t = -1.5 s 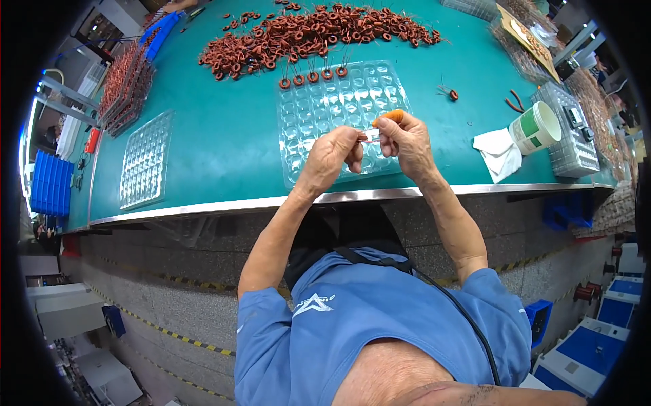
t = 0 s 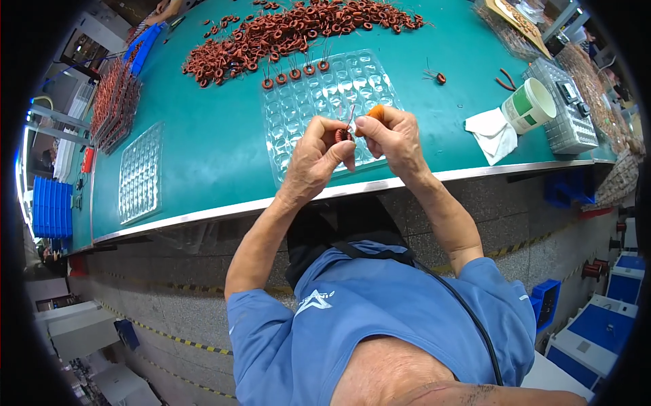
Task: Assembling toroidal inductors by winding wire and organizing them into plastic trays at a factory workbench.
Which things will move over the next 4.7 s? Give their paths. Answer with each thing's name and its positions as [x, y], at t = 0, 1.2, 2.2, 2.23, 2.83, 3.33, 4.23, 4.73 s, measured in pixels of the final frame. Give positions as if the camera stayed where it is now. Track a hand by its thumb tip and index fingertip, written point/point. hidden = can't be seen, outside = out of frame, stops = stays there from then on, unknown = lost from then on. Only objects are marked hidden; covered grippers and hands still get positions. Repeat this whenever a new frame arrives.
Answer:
red wire-wound toroidal inductor: [343, 136] [338, 69] [340, 64] stops
red wire-wound toroidal inductor: [440, 78] [440, 78] [423, 85] [418, 86] [327, 130] [356, 131] [358, 114] [363, 119]
left hand: [353, 141]/[346, 132] [305, 141]/[292, 121] [300, 152]/[301, 138] [304, 152]/[305, 137] [322, 130]/[325, 122] [338, 121]/[354, 117] [320, 105]/[335, 108] [327, 115]/[335, 112]
right hand: [357, 122]/[361, 133] [341, 58]/[339, 53] [423, 72]/[419, 70] [417, 73]/[413, 71] [340, 111]/[347, 88] [354, 115]/[347, 110] [354, 98]/[343, 104] [353, 106]/[350, 112]

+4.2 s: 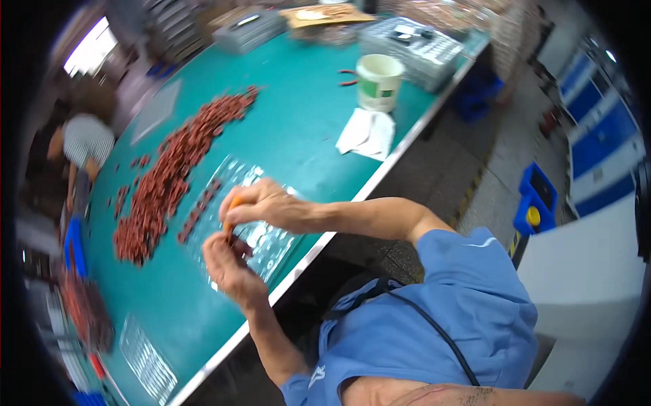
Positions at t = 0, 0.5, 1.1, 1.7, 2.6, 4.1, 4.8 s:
red wire-wound toroidal inductor: [233, 242] [243, 237] [235, 236] [239, 251] [253, 254] [267, 244] [260, 245]
left hand: [216, 240]/[228, 232] [228, 240]/[233, 233] [248, 232]/[239, 221] [256, 239]/[249, 232] [244, 258]/[257, 248] [266, 253]/[260, 239] [278, 245]/[261, 240]
right hand: [232, 218]/[231, 226] [239, 221]/[242, 225] [264, 216]/[261, 219] [259, 220]/[256, 224] [255, 232]/[253, 234] [264, 232]/[266, 243] [270, 231]/[277, 236]

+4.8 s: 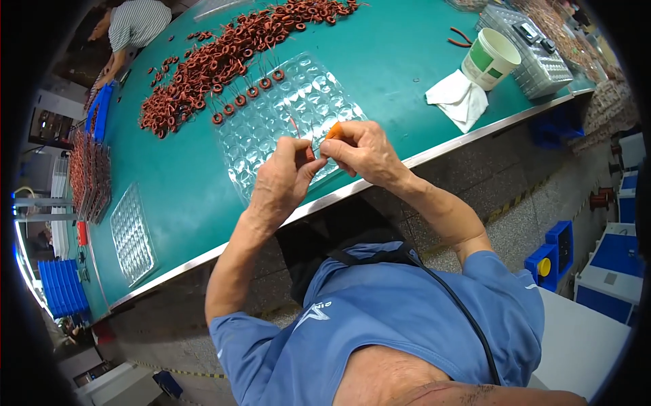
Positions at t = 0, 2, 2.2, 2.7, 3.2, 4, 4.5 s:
red wire-wound toroidal inductor: [307, 155] [291, 67] stops
red wire-wound toroidal inductor: hidden hidden [364, 5] [350, 19] [348, 9] [298, 113] [297, 124]
left hand: [324, 165]/[308, 152] [260, 188]/[258, 177] [261, 190]/[259, 179] [257, 186]/[256, 178] [251, 174]/[248, 164] [296, 109]/[308, 102] [309, 126]/[309, 109]
right hand: [324, 145]/[328, 155] outside outside [346, 16]/[346, 14] outside/[342, 1] [337, 78]/[333, 66] [315, 91]/[306, 91]

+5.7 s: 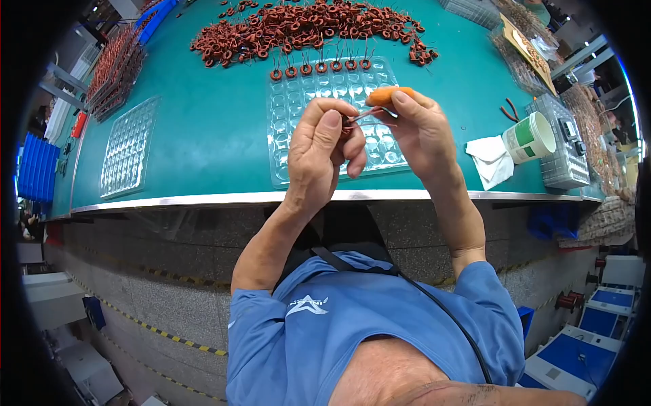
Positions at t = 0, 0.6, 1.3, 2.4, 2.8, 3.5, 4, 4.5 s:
red wire-wound toroidal inductor: [344, 126] [346, 122] [349, 140] [357, 157] [359, 148] [345, 157] [338, 153] [260, 118]
left hand: [330, 111]/[354, 114] [361, 131]/[360, 115] [356, 140]/[363, 140] [357, 175]/[360, 150] [372, 163]/[357, 141] [353, 158]/[351, 152] [341, 147]/[343, 149] [268, 113]/[272, 110]
right hand: [401, 90]/[378, 90] [382, 128]/[383, 131] [383, 120]/[371, 124] [376, 143]/[371, 155] [379, 150]/[383, 151] [362, 149]/[364, 141] [362, 141]/[360, 119] [411, 47]/[421, 37]

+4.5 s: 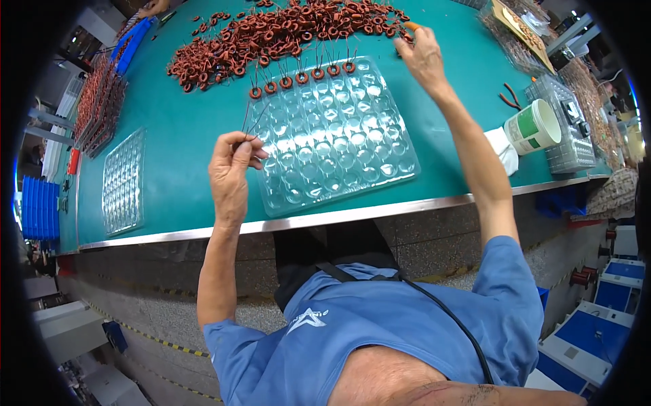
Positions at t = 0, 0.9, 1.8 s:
red wire-wound toroidal inductor: [242, 148] [361, 66] hidden
red wire-wound toroidal inductor: hidden [402, 43] [374, 93]
left hand: [250, 142]/[253, 137] [359, 59]/[356, 60] [372, 67]/[388, 73]
right hand: [397, 41]/[407, 28] [402, 46]/[405, 43] [395, 82]/[389, 56]

